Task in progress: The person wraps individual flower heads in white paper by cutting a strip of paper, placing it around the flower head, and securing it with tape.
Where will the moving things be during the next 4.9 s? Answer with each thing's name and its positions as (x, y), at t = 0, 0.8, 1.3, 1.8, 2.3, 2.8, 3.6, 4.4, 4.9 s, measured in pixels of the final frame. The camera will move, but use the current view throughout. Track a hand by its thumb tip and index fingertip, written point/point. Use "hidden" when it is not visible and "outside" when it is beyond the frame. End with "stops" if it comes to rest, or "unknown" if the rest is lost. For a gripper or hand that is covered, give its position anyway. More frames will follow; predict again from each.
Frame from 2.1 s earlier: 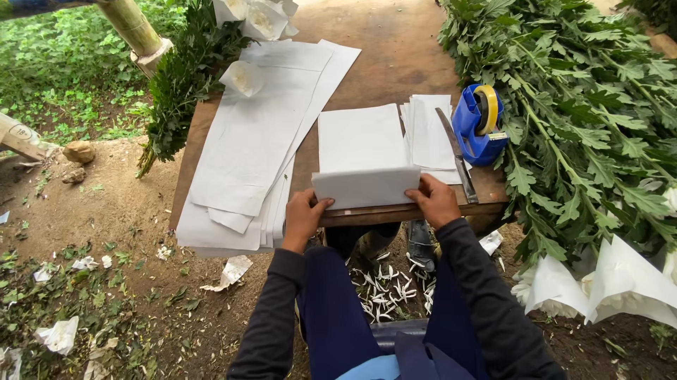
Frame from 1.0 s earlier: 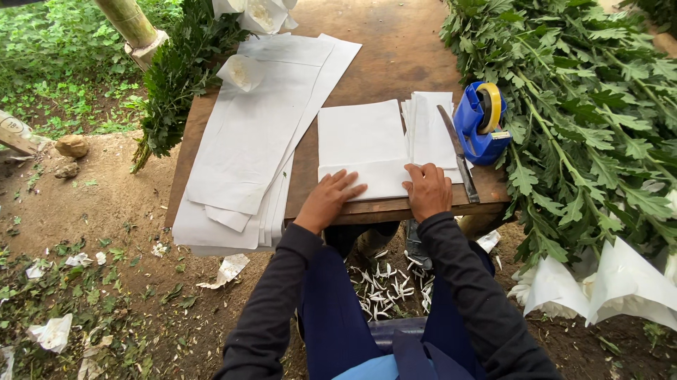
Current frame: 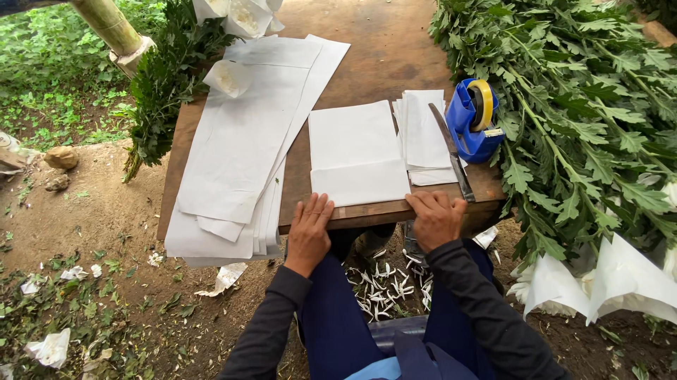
folded white paper stack: (357, 154) (358, 153) (353, 155) (345, 175) (352, 173) (352, 167) (352, 165) (352, 165) (352, 159)
left hand: (319, 225)/(333, 202) (391, 230)/(384, 164) (342, 185)/(348, 166) (330, 204)/(341, 199) (322, 204)/(311, 204) (320, 182)/(303, 189) (363, 200)/(363, 181) (342, 222)/(324, 184) (362, 203)/(356, 173)
right hand: (423, 204)/(409, 199) (424, 203)/(413, 197) (423, 200)/(415, 193) (375, 209)/(368, 206) (392, 192)/(391, 182) (393, 173)/(401, 159) (391, 177)/(392, 168) (383, 211)/(391, 190) (331, 192)/(336, 167)

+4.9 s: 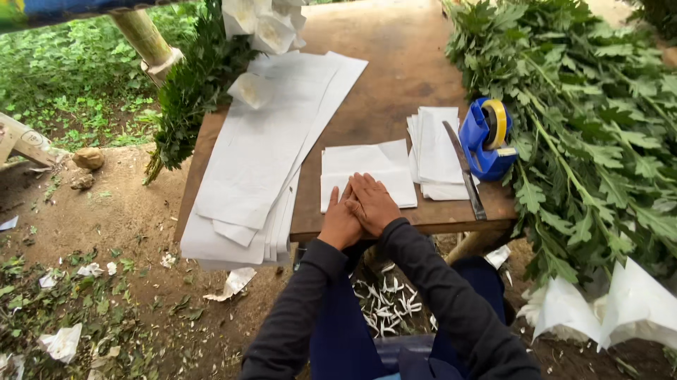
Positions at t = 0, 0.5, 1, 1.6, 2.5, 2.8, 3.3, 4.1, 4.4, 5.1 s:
folded white paper stack: (367, 172) (370, 175) (367, 168) (354, 183) (352, 185) (354, 183) (361, 179) stops
long knife with dark handle: (464, 169) (464, 169) (465, 166) (435, 199) (385, 218) (383, 219) (389, 222) (385, 230) (383, 229) (398, 230)
left hand: (374, 216)/(370, 186) (363, 214)/(339, 172) (356, 194)/(369, 181) (329, 214)/(330, 210) (331, 228)/(331, 223) (341, 215)/(332, 214) (345, 194)/(342, 195) (349, 199)/(349, 191) (351, 185)/(339, 167) (368, 191)/(342, 178)
right hand: (345, 204)/(350, 180) (395, 202)/(400, 181) (466, 198)/(472, 178) (437, 218)/(436, 196) (406, 248)/(397, 229) (402, 247)/(395, 228) (407, 251)/(400, 229) (392, 252)/(384, 232) (390, 248)/(384, 232) (416, 259)/(406, 242)

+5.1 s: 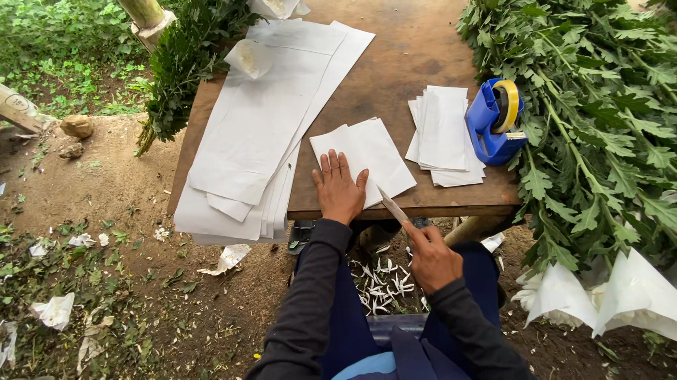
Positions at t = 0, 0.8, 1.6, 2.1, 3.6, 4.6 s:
folded white paper stack: (364, 163) (373, 179) (372, 178) (371, 179) (367, 181) (391, 167)
long knife with dark handle: (397, 211) (387, 211) (381, 189) (397, 189) (398, 165) (383, 163)
left hand: (367, 171)/(341, 156) (366, 172)/(344, 157) (365, 172)/(346, 156) (360, 165)/(343, 151) (341, 175)/(319, 164) (343, 180)/(336, 167)
right hand: (413, 241)/(404, 224) (390, 231)/(388, 219) (388, 206)/(384, 194) (410, 218)/(408, 207) (398, 196)/(412, 181) (371, 188)/(381, 178)

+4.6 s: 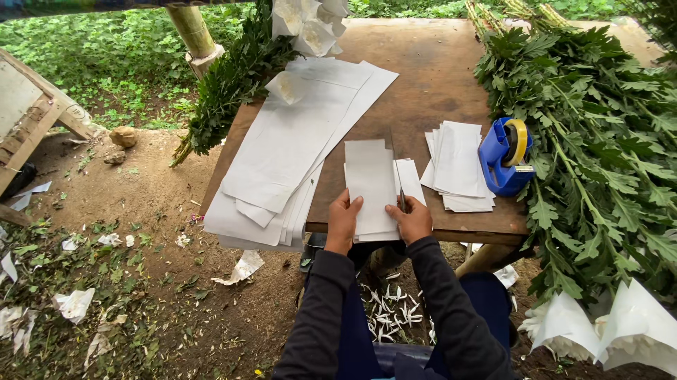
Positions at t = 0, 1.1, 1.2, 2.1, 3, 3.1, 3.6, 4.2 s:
folded white paper stack: (403, 188) (403, 188) (403, 188) (387, 194) (377, 185) (371, 185) (367, 216) (380, 192)
long knife with dark handle: (400, 185) (392, 169) (390, 172) (515, 96) (425, 139) (430, 132) (362, 141) (403, 129)
white paper strip: (370, 188) (364, 188) (368, 192) (450, 169) (460, 158) stops
left hand: (362, 196)/(356, 184) (359, 202)/(339, 190) (365, 203)/(348, 190) (384, 237)/(360, 213) (326, 191)/(332, 184) (310, 172)/(316, 166) (320, 164)/(324, 155) (359, 226)/(334, 213)
right hand: (387, 206)/(397, 198) (389, 204)/(392, 185) (390, 205)/(394, 188) (473, 155)/(488, 139) (422, 181)/(425, 172) (419, 168)/(426, 158) (396, 172)/(394, 158) (422, 170)/(424, 163)

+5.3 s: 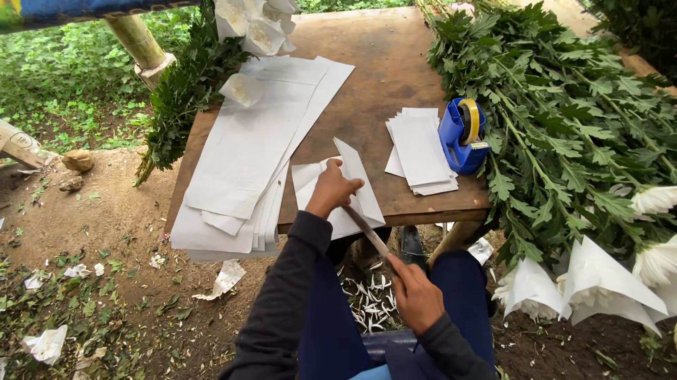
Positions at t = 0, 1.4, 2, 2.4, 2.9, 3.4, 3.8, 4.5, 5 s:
folded white paper stack: (338, 192) (335, 196) (334, 197) (336, 196) (339, 202) stops
long knife with dark handle: (372, 237) (402, 239) (397, 224) (395, 236) (384, 252) (388, 236) (396, 227) (394, 215) (393, 217)
left hand: (360, 182)/(340, 165) (369, 194)/(349, 174) (368, 194)/(348, 175) (353, 228)/(366, 207) (347, 238)/(363, 213) (371, 188)/(352, 172) (370, 189)/(352, 175) (370, 194)/(353, 174) (366, 185)/(355, 165)
right hand: (396, 280)/(390, 254) (424, 272)/(417, 251) (418, 254)/(422, 247) (410, 270)/(412, 259) (385, 264)/(387, 255) (387, 241)/(390, 233) (408, 255)/(414, 247) (406, 241)/(410, 235) (404, 245)/(408, 242)

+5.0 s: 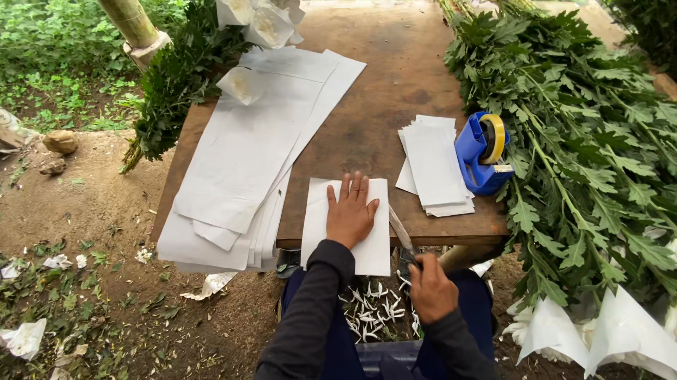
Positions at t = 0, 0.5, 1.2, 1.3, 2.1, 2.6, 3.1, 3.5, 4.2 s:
folded white paper stack: (346, 225) (348, 226) (348, 228) (352, 230) (340, 229) (322, 236) (322, 236) (322, 230) (351, 245)
long knife with dark handle: (403, 236) (436, 231) (397, 217) (400, 204) (420, 145) (382, 196) (370, 202) (463, 129) (344, 190)
folded white paper piece: hidden hidden (366, 226) (369, 225) (385, 192) (368, 206) (362, 211) (357, 215) (360, 232)
left hand: (376, 200)/(365, 177) (377, 199)/(364, 181) (350, 209)/(333, 193) (346, 229)/(332, 213) (353, 245)/(354, 236) (359, 236)/(366, 226) (375, 240)/(374, 225) (348, 241)/(338, 226) (337, 250)/(349, 233)
right hand: (413, 267)/(418, 264) (431, 253)/(437, 246) (381, 248)/(390, 243) (391, 243)/(397, 238) (414, 199)/(422, 188) (387, 231)/(395, 217) (373, 245)/(386, 222) (466, 181)/(474, 172) (376, 222)/(381, 208)

